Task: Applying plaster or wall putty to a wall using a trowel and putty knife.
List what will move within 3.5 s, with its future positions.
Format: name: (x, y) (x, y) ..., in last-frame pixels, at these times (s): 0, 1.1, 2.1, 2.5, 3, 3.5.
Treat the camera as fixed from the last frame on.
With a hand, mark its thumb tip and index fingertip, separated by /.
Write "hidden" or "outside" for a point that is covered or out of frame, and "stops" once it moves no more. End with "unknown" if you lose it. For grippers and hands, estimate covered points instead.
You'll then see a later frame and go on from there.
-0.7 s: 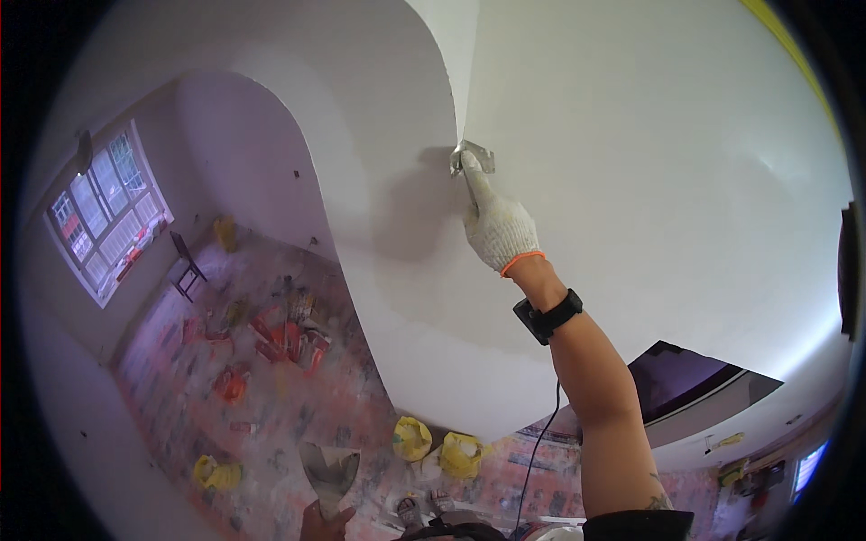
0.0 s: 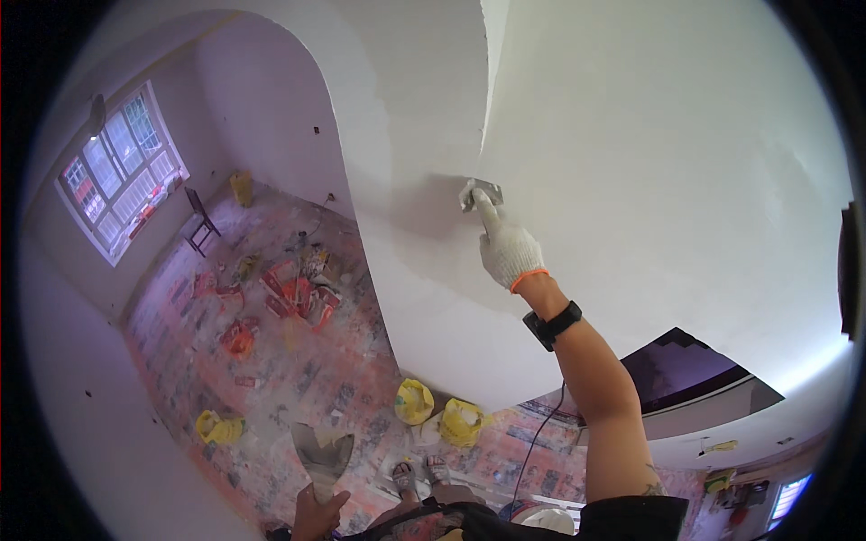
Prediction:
small metal trowel: (480, 196) (507, 122) (476, 199) (484, 172) (476, 145) (479, 147)
wide putty knife: (323, 460) (320, 461) (322, 470) (326, 482) (326, 486) (319, 490)
left hand: (347, 496)/(334, 494) (345, 496)/(333, 495) (350, 507)/(336, 503) (356, 512)/(345, 518) (357, 517)/(344, 515) (352, 519)/(339, 514)
right hand: (491, 232)/(482, 185) (515, 180)/(506, 127) (485, 244)/(477, 201) (494, 218)/(485, 173) (491, 181)/(478, 149) (494, 185)/(481, 157)

